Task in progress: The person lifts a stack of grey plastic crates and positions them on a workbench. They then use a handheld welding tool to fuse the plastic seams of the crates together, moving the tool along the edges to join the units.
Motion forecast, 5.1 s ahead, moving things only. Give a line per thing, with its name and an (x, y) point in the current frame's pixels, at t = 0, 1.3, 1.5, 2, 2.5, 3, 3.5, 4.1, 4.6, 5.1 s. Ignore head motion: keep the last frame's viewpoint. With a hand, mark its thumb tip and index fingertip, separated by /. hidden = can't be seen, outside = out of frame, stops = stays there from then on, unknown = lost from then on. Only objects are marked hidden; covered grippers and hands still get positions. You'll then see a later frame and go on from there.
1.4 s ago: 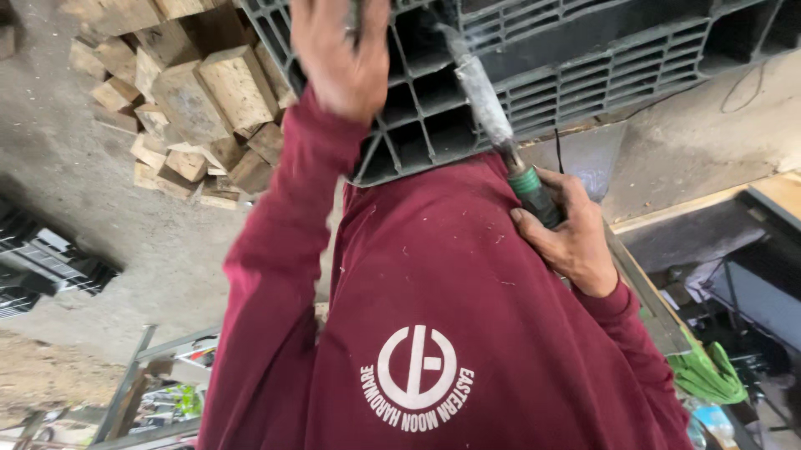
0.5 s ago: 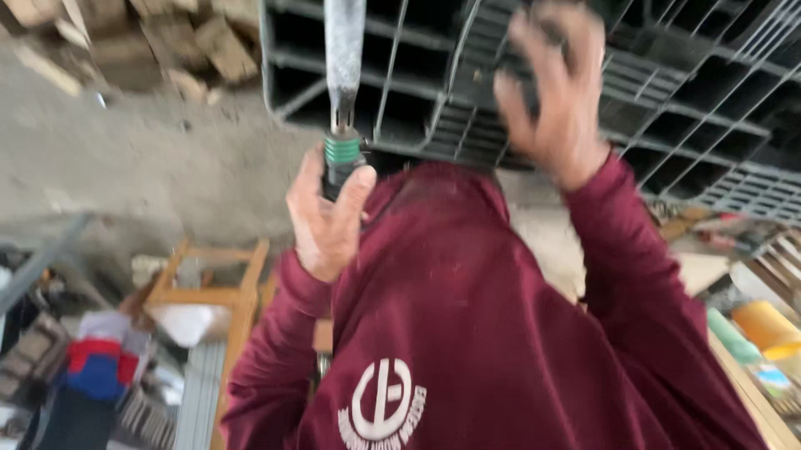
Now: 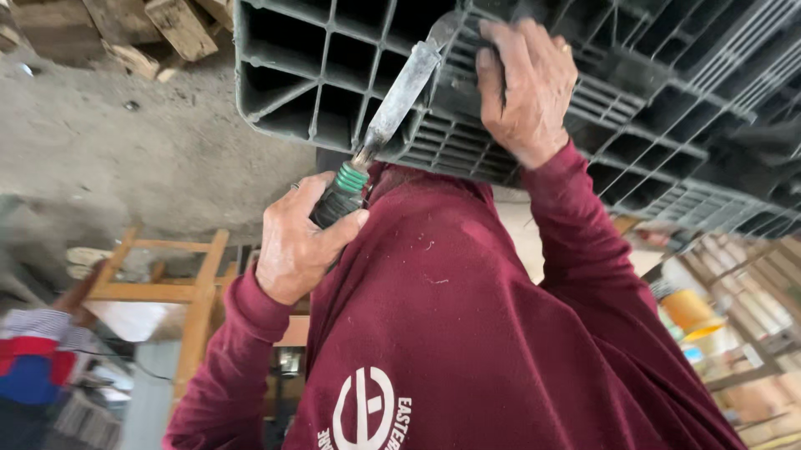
plastic welding iron with green and black handle: (372, 144) (388, 136) (387, 133) (381, 136) (377, 136) (374, 133) (374, 135) (384, 149) stops
left hand: (364, 216)/(343, 183) (379, 210)/(372, 172) (371, 213)/(367, 174) (363, 213)/(366, 183) (351, 211)/(355, 194) (354, 207)/(352, 183) (359, 207)/(354, 166) (372, 224)/(364, 187) (371, 221)/(366, 182) (365, 233)/(344, 220)
right hand: (489, 57)/(488, 35) (495, 49)/(494, 17) (496, 46)/(497, 15) (495, 46)/(498, 15) (495, 54)/(495, 22) (495, 56)/(496, 25) (494, 59)/(493, 28) (495, 45)/(500, 17) stops

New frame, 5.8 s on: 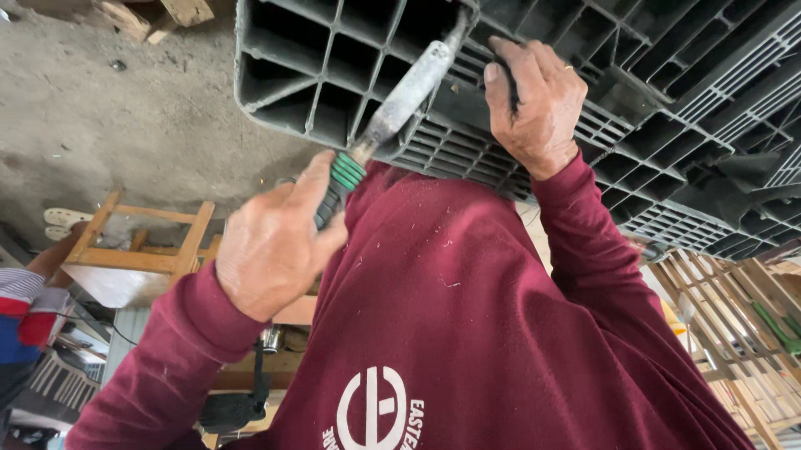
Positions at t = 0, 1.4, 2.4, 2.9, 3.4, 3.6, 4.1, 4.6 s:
plastic welding iron with green and black handle: (373, 138) (389, 137) (387, 140) (390, 137) (386, 141) (386, 148) (390, 123) (399, 139)
left hand: (341, 216)/(325, 152) (352, 221)/(332, 158) (349, 226)/(327, 162) (354, 218)/(335, 159) (348, 222)/(331, 165) (355, 230)/(335, 173) (356, 208)/(340, 170) (371, 231)/(347, 163)
right hand: (488, 55)/(489, 29) (496, 58)/(502, 30) (500, 55)/(507, 29) (489, 42)/(495, 11) (504, 61)/(511, 38) (507, 63)/(514, 38) (501, 64)/(508, 39) (498, 55)/(505, 27)

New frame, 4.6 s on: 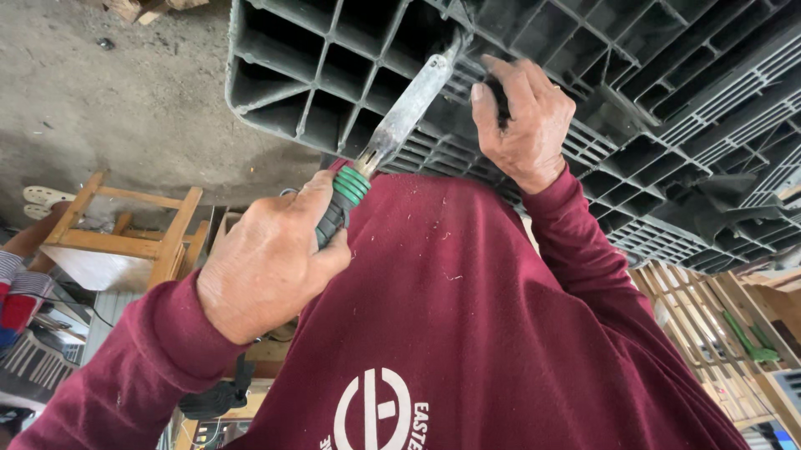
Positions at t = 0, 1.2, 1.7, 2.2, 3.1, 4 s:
plastic welding iron with green and black handle: (376, 151) (381, 151) (384, 150) (377, 146) (375, 145) (377, 132)
left hand: (343, 238)/(324, 170) (348, 237)/(328, 173) (348, 236)/(330, 172) (338, 229)/(317, 167) (337, 227)/(320, 171) (339, 214)/(322, 154)

